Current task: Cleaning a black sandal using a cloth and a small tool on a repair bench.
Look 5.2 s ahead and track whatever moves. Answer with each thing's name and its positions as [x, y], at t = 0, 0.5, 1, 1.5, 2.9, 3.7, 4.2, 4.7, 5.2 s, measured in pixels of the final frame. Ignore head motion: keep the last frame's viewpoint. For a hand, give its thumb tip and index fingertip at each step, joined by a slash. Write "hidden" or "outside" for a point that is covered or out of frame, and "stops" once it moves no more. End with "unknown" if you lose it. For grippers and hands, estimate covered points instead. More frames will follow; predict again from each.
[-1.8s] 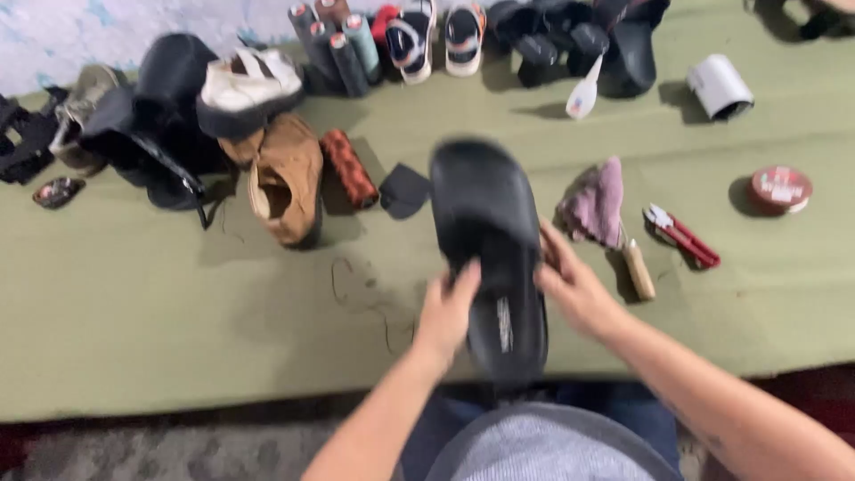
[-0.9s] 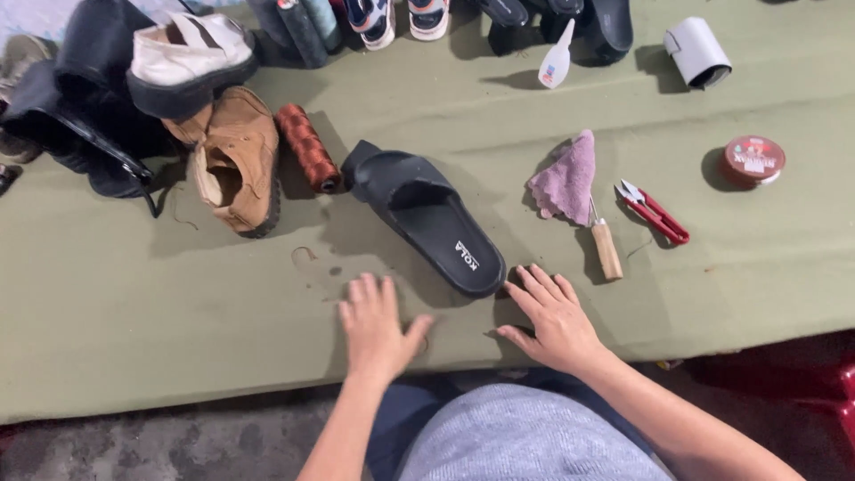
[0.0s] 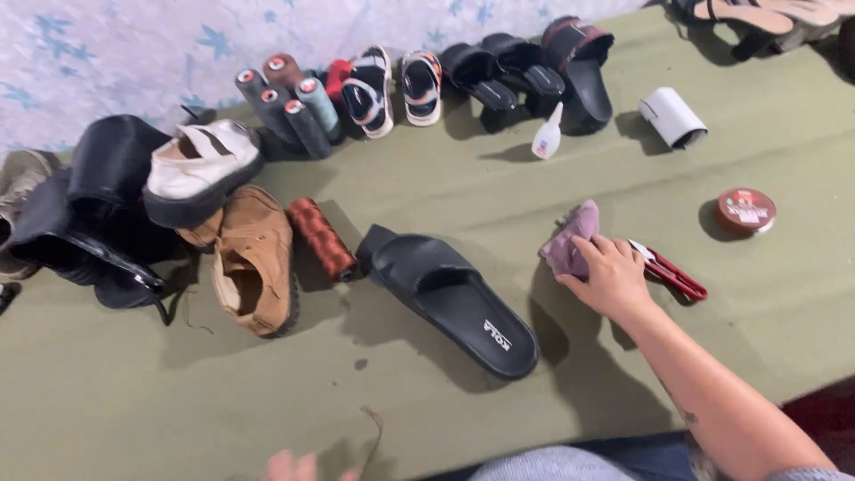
black KOLA slide sandal: [454, 303] [454, 303] [447, 292] [453, 287] [480, 260] [491, 274] [478, 255] [470, 246] [476, 236]
purple cloth: [570, 243] [569, 238] [479, 317] [505, 320] [500, 292] [548, 355] [462, 300] [467, 287] [458, 257]
wooden-handled awl: [641, 323] [641, 323] [641, 323] [641, 323] [641, 323] [566, 290] [557, 266] stops
left hand: [371, 467]/[340, 445] [372, 435]/[376, 424] [493, 363]/[451, 324] [506, 371]/[466, 326] [470, 294]/[445, 258] [477, 290]/[456, 265] [471, 297]/[440, 270] [481, 306]/[455, 273] [560, 346]/[544, 314]
right hand: [563, 279]/[577, 242] [564, 254]/[564, 225] [489, 343]/[478, 334] [491, 371]/[486, 318] [504, 308]/[496, 303] [564, 337]/[526, 350] [485, 308]/[459, 268] [478, 286]/[459, 279] [467, 246]/[463, 246]

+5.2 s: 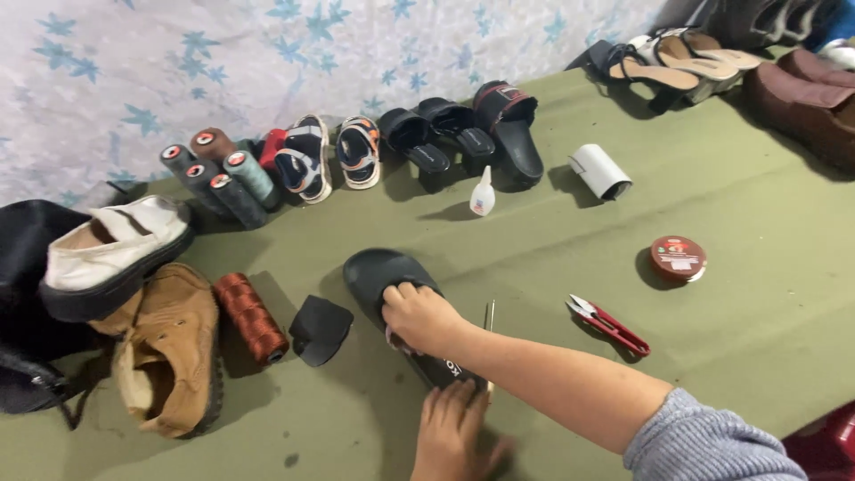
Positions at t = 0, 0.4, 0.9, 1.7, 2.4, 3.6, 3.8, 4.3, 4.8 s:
black KOLA slide sandal: [407, 310] [412, 305] [408, 302] [418, 313] [418, 315] [412, 294] [413, 309] [406, 290] [416, 309]
purple cloth: [394, 331] [419, 353] [405, 323] [446, 393] [467, 404] [404, 327] [422, 364] [405, 329] [520, 351]
left hand: [500, 427]/[482, 392] [469, 396]/[466, 386] [466, 397]/[465, 384] [468, 397]/[407, 354] [464, 395]/[408, 356] [474, 395]/[414, 361] [469, 405]/[421, 359] [471, 394]/[409, 360] [486, 394]/[443, 339]
right hand: [406, 316]/[401, 317] [437, 348]/[422, 330] [428, 324]/[426, 313] [450, 398]/[465, 370] [489, 381]/[456, 365] [432, 341]/[418, 332] [442, 382]/[427, 363] [434, 349]/[414, 337] [559, 370]/[532, 339]

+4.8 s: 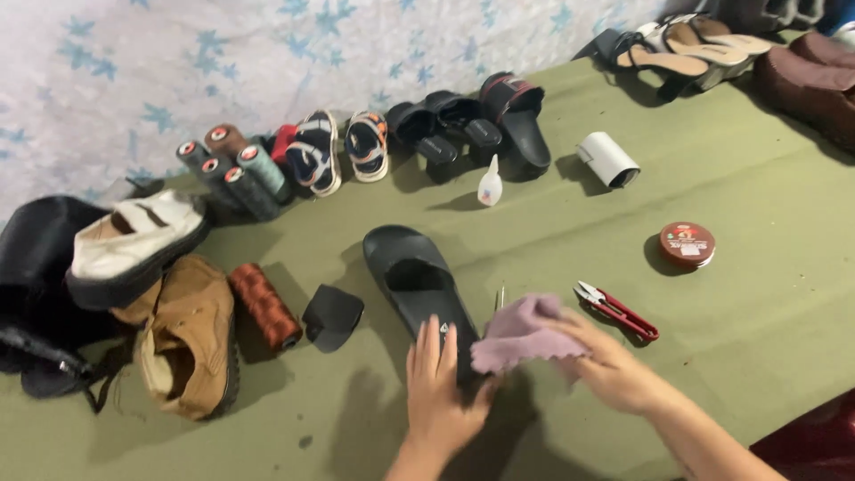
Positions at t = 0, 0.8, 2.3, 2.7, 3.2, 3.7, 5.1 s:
black KOLA slide sandal: [421, 297] [415, 317] [402, 314] [418, 309] [417, 305] [405, 306] [413, 310]
purple cloth: [524, 337] [497, 255] [397, 271] [428, 259] [440, 372] [417, 296] [391, 230]
left hand: [490, 378]/[448, 326] [418, 293]/[420, 284] [399, 301]/[418, 291] [427, 296]/[425, 275] [421, 298]/[428, 291] [408, 301]/[422, 294] [421, 301]/[419, 326]
right hand: [562, 355]/[535, 325] [522, 303]/[506, 262] [401, 268]/[388, 246] [428, 257]/[419, 242] [434, 383]/[427, 350] [417, 292]/[401, 268] [407, 235]/[385, 236]

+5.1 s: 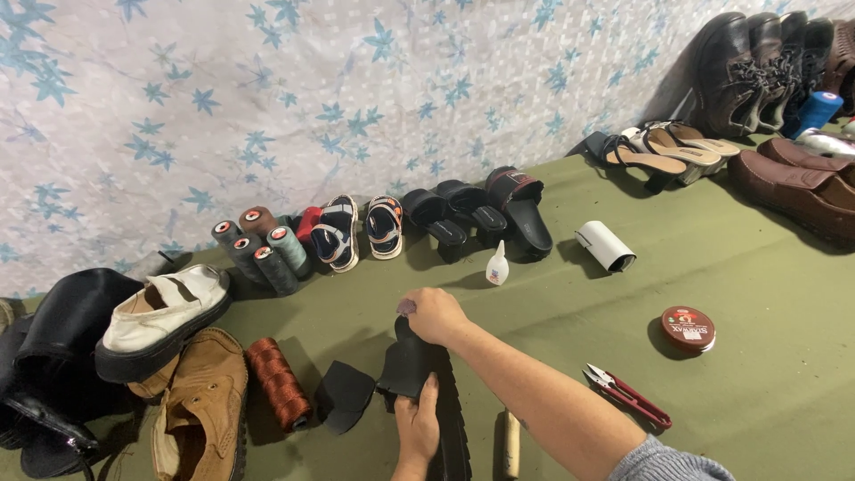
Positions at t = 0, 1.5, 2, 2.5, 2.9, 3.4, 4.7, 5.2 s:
purple cloth: [406, 307] [407, 307] [405, 306] [406, 306] [406, 306] [406, 305] [408, 306] [418, 321]
left hand: [434, 379]/[431, 405] [434, 379]/[429, 407] [433, 378]/[429, 404] [432, 379]/[427, 409] [433, 378]/[429, 406] [433, 378]/[426, 409] [431, 380]/[429, 407] [435, 378]/[442, 376]
right hand: [421, 313]/[399, 312] [420, 312]/[400, 312] [418, 312]/[401, 299] [415, 311]/[415, 293] [416, 310]/[414, 303] [415, 311]/[413, 305] [410, 313]/[403, 309] [421, 323]/[417, 311]

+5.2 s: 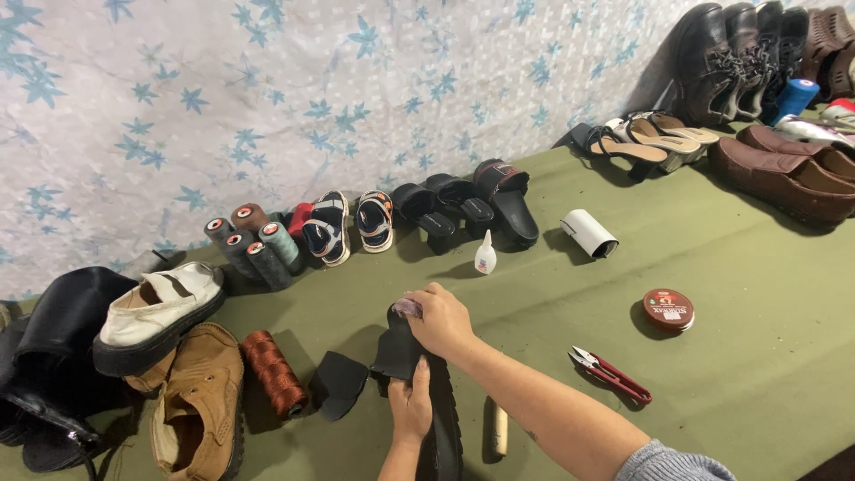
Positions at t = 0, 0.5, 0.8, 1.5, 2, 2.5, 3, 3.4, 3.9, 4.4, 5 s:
purple cloth: [407, 309] [409, 311] [416, 343] [431, 407] [440, 474] [437, 442] [428, 458] stops
left hand: [424, 362]/[432, 361] [423, 362]/[426, 343] [409, 366]/[417, 352] [405, 366]/[411, 395] [407, 365]/[408, 393] [407, 365]/[408, 394] [412, 364]/[411, 394] [413, 365]/[418, 389] [415, 365]/[422, 382] [415, 365]/[423, 386] [412, 366]/[419, 389]
right hand: [410, 310]/[406, 299] [412, 312]/[405, 303] [414, 342]/[408, 336] [426, 410]/[422, 404] outside [425, 446]/[424, 438] [430, 466]/[415, 457] [429, 468]/[416, 456] [430, 466]/[417, 455] [427, 466]/[418, 455] [410, 479]/[415, 480]

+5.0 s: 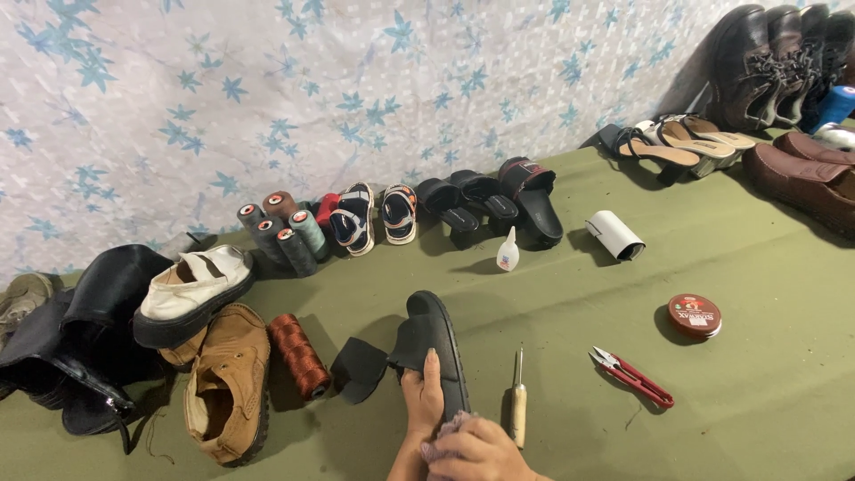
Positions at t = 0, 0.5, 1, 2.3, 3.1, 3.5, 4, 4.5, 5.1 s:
black KOLA slide sandal: [436, 371] [438, 371] [436, 372] [433, 368] [432, 370] [435, 367] [440, 374] [467, 383] [453, 385]
purple cloth: [445, 438] [454, 449] [459, 459] [456, 416] [454, 420] [460, 408] [473, 469] [509, 429] [519, 426]
left hand: [433, 355]/[438, 378] [432, 355]/[434, 379] [430, 356]/[432, 379] [429, 355]/[439, 373] [430, 355]/[430, 380] [434, 353]/[438, 358] [439, 356]/[446, 377] [456, 390]/[456, 372] [428, 401]/[434, 398]
right hand: [429, 462]/[433, 463] outside/[437, 479] [448, 480]/outside [452, 443]/[442, 428] [453, 444]/[445, 436] [452, 419]/[451, 405] outside [496, 439]/[499, 381] [501, 424]/[487, 388]

